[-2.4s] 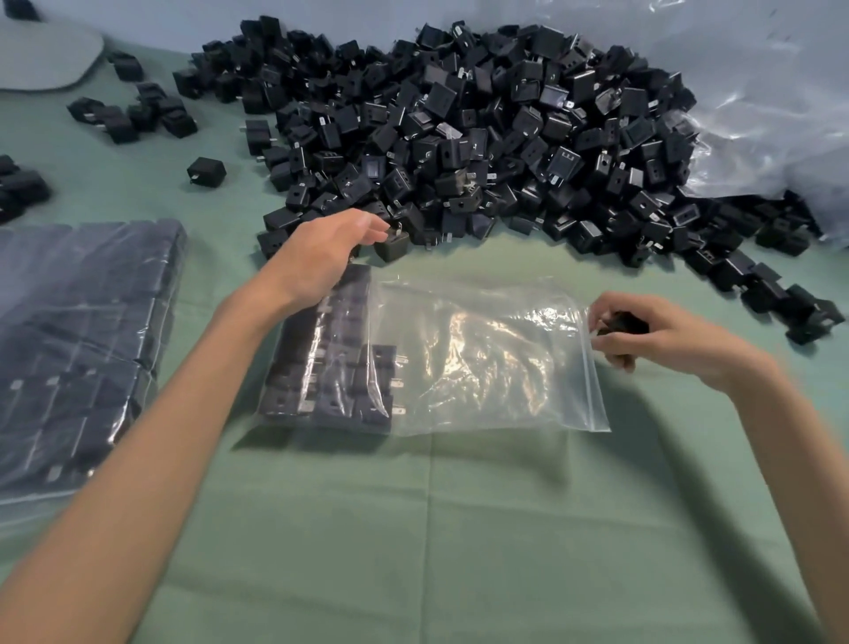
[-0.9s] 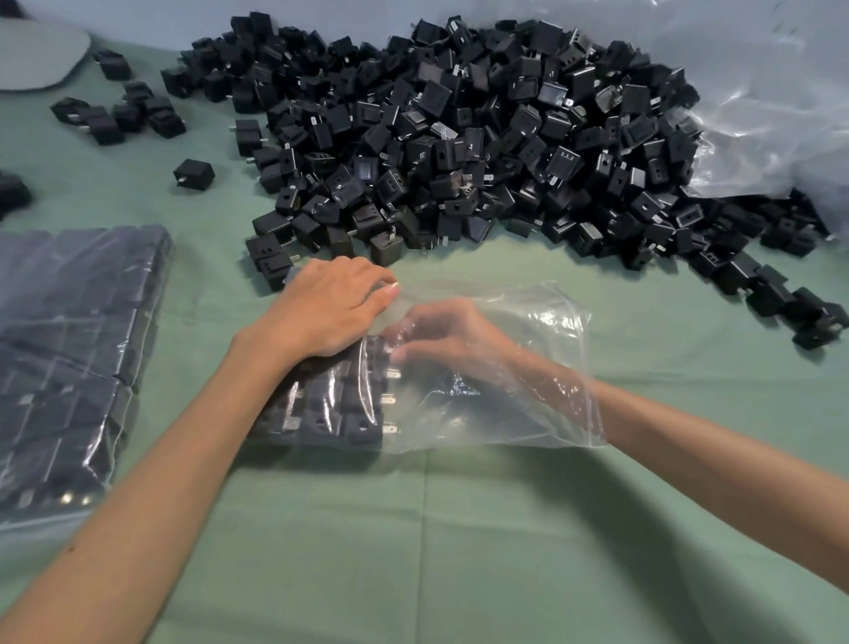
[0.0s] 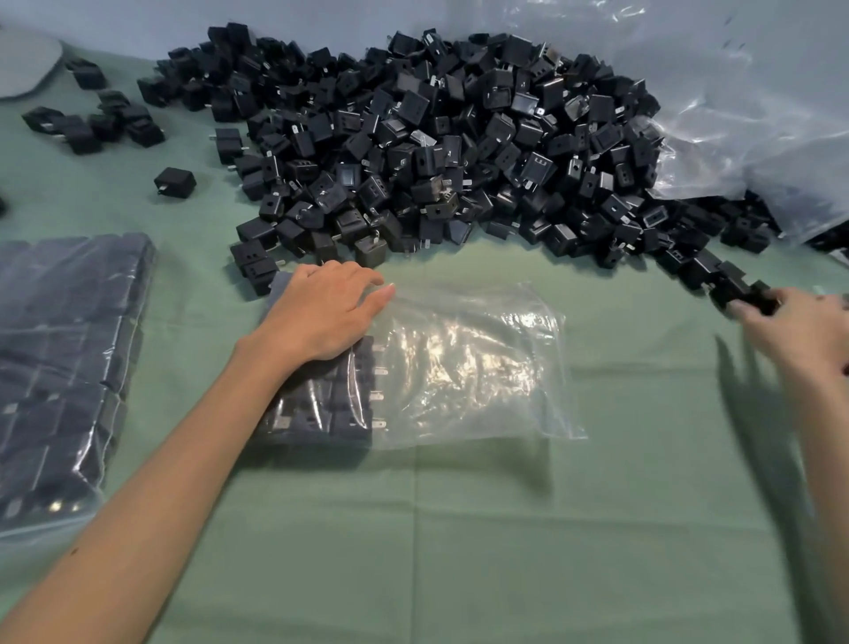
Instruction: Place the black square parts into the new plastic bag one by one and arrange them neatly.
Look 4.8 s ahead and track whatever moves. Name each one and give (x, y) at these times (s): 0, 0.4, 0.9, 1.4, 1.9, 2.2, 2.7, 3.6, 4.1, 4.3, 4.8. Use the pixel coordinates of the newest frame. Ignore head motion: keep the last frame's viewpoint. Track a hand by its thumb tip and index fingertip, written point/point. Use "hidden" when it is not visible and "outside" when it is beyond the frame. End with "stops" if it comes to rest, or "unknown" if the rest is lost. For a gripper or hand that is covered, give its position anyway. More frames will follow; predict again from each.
black square charger plug: (762, 333) (760, 336) (502, 341) (418, 320) (373, 326) (372, 327) (367, 326) (359, 325) stops
black square charger plug: hidden hidden hidden hidden hidden hidden (569, 235) (465, 332) (374, 301) (362, 305) (363, 305)
left hand: (390, 284)/(382, 278) (389, 281)/(383, 279) (386, 275)/(384, 288) (378, 269)/(372, 297) (381, 269)/(376, 293) (386, 280)/(385, 279) (390, 288)/(383, 278) (362, 252)/(389, 274) (351, 242)/(393, 267) (352, 246)/(392, 268) (358, 257)/(385, 270)
right hand: (729, 304)/(757, 303) (748, 322)/(772, 323) (498, 360)/(480, 339) (423, 341)/(397, 305) (373, 326)/(367, 331) (383, 328)/(360, 306) (533, 240)/(559, 225) (472, 339)/(440, 312) (349, 282)/(359, 292) (354, 351)/(365, 356) (372, 336)/(370, 296)

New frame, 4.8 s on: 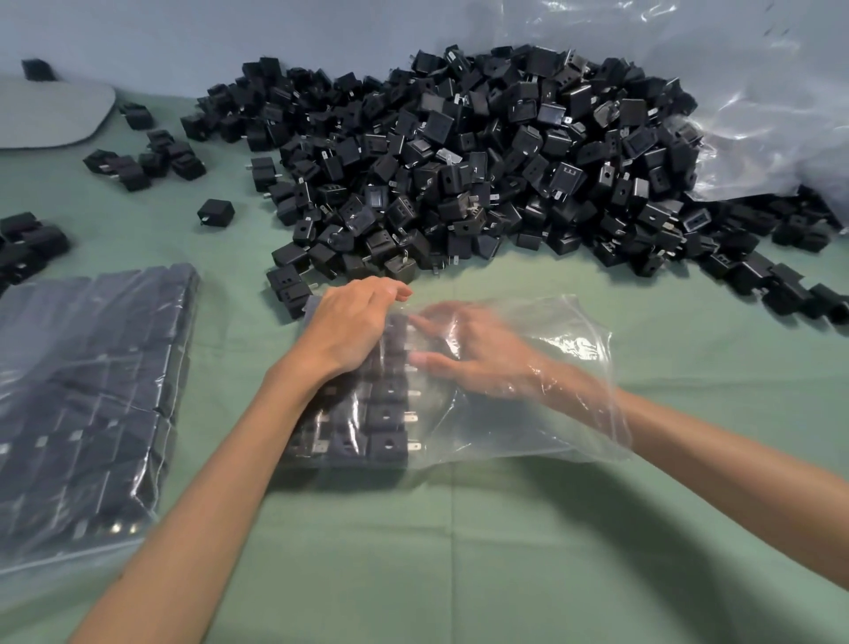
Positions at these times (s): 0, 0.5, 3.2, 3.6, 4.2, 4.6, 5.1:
left hand: (388, 279)/(414, 289) (407, 302)/(416, 291) (391, 300)/(406, 285) (393, 296)/(410, 285) (390, 305)/(416, 292) (384, 305)/(391, 316) (386, 300)/(411, 289)
right hand: (403, 357)/(401, 315) (556, 360)/(522, 357) unknown

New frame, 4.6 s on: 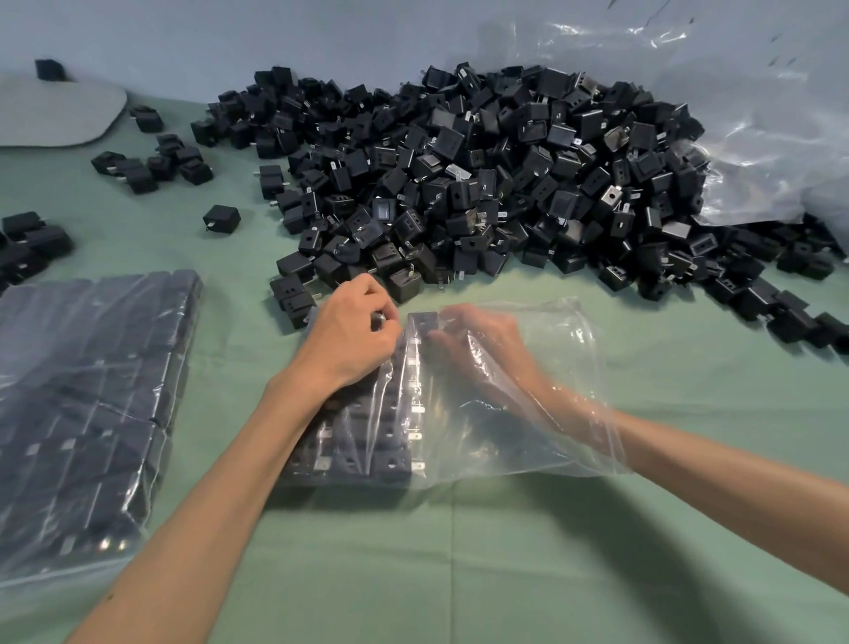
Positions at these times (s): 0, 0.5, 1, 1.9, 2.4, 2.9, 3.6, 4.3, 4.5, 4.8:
black square charger plug: (423, 325) (408, 325) (416, 334) (399, 324) (388, 318) hidden hidden hidden hidden hidden
black square charger plug: hidden hidden hidden hidden hidden hidden (469, 227) (576, 395) (547, 393) (458, 387)
left hand: (389, 319)/(396, 330) (391, 314)/(416, 304) (409, 334)/(443, 312) (471, 314)/(467, 324) (367, 286)/(394, 305) (398, 302)/(395, 320) (404, 301)/(401, 320) stops
right hand: (439, 335)/(439, 317) (427, 332)/(412, 320) (446, 363)/(420, 352) (434, 360)/(424, 357) (420, 366)/(399, 334) (436, 383)/(408, 335) (453, 233)/(486, 208) (560, 426)/(543, 404) (535, 422)/(529, 390) (456, 410)/(431, 371)

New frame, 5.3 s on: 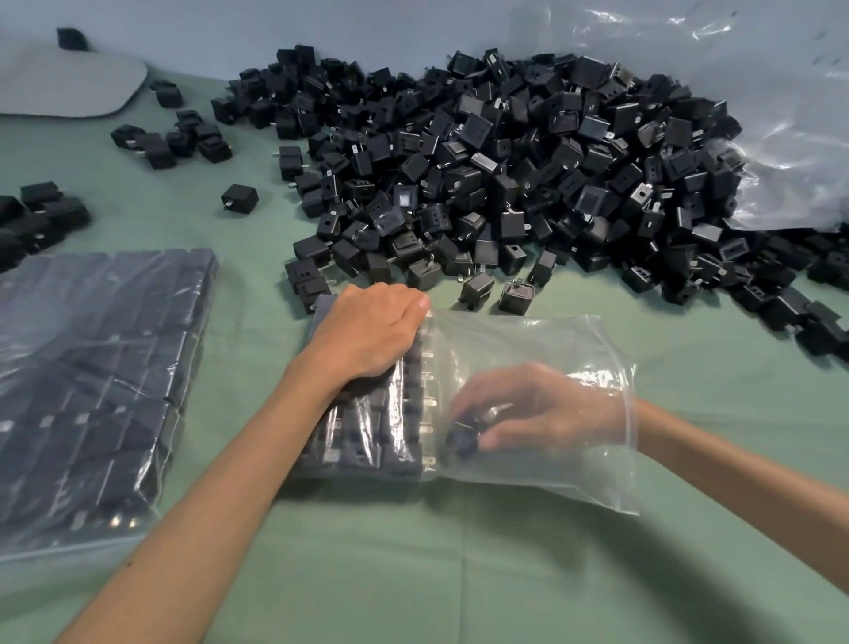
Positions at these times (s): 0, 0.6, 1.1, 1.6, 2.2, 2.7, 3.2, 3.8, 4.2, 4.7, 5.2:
black square charger plug: (466, 437) (470, 429) (496, 443) (463, 451) (463, 457) (463, 463) (455, 468) stops
black square charger plug: (516, 297) (516, 297) (516, 297) (516, 297) (516, 297) (516, 297) (516, 297) (519, 290) (653, 381) (487, 408) (474, 433)
left hand: (423, 289)/(416, 310) (429, 303)/(430, 293) (450, 401)/(446, 332) (449, 398)/(446, 332) (544, 499)/(504, 442) (497, 395)/(494, 398) (460, 412)/(442, 324) (438, 389)/(440, 321) stops
right hand: (472, 422)/(447, 407) (448, 445)/(441, 426) (490, 451)/(477, 435) (450, 447)/(432, 431) (466, 472)/(464, 455) (479, 463)/(470, 440) (490, 467)/(460, 444) (510, 296)/(535, 298) (619, 411)/(605, 391) (489, 420)/(457, 381) (469, 442)/(434, 431)

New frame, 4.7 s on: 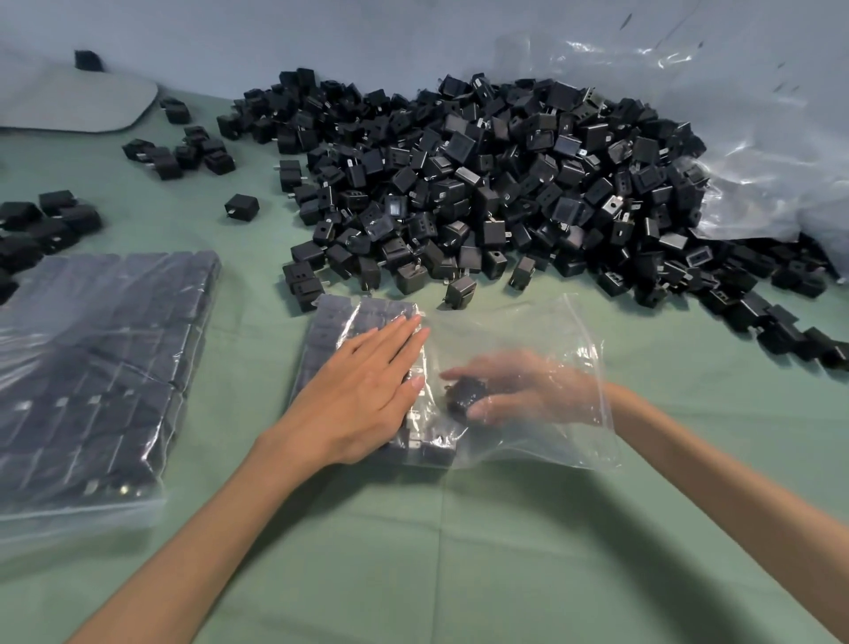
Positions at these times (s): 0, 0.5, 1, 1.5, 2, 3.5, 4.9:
black square charger plug: (466, 396) (450, 414) (442, 418) stops
black square charger plug: (460, 292) (460, 292) (460, 292) (460, 292) (604, 275) (440, 390) (440, 390)
black square charger plug: (521, 274) (521, 274) (521, 274) (521, 274) (521, 274) (521, 274) (473, 348)
left hand: (419, 373)/(427, 313) (419, 374)/(427, 317) (438, 389)/(431, 323) (441, 394)/(431, 323) (439, 392)/(431, 324) (424, 377)/(431, 322) (422, 372)/(429, 315)
right hand: (468, 408)/(440, 373) (447, 424)/(414, 412) (461, 420)/(436, 389) (586, 234)/(580, 225) (572, 288)/(586, 294) (606, 262)/(604, 264) (459, 358)/(445, 343)

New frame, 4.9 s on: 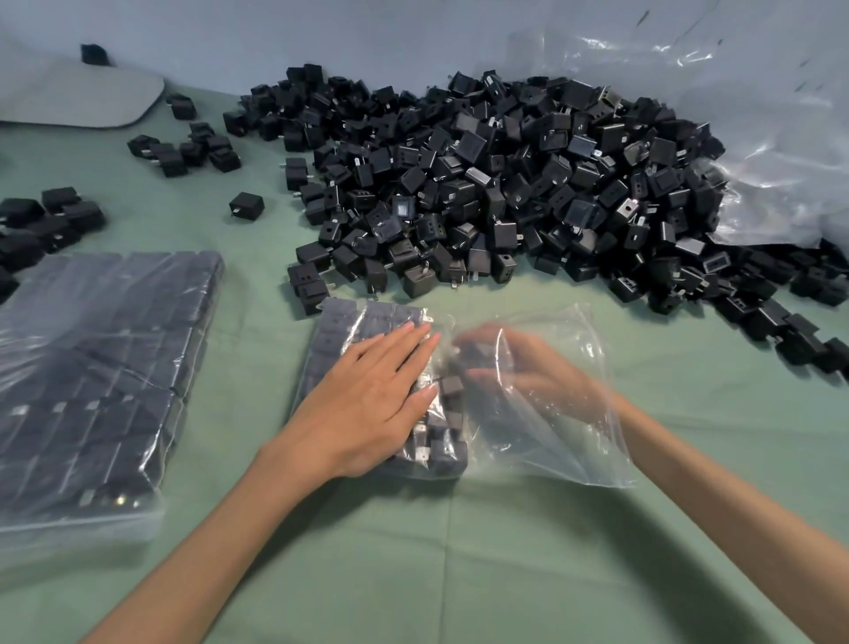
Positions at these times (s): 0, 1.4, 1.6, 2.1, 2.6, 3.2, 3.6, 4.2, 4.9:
black square charger plug: (483, 356) (449, 375) stops
black square charger plug: (504, 235) (504, 235) (504, 235) (504, 235) (504, 238) (531, 373) (448, 351) stops
left hand: (430, 382)/(438, 321) (430, 383)/(444, 332) (431, 386)/(442, 334) (430, 384)/(443, 332) (432, 385)/(444, 335) (433, 389)/(444, 336) (431, 385)/(433, 322) (433, 386)/(439, 325) (460, 385)/(459, 323)
right hand: (467, 365)/(453, 350) (455, 390)/(443, 373) (510, 403)/(477, 381) (494, 275)/(521, 276) (491, 267)/(512, 261) (527, 374)/(507, 348) (456, 355)/(442, 332) (463, 364)/(457, 360) (566, 253)/(568, 255)

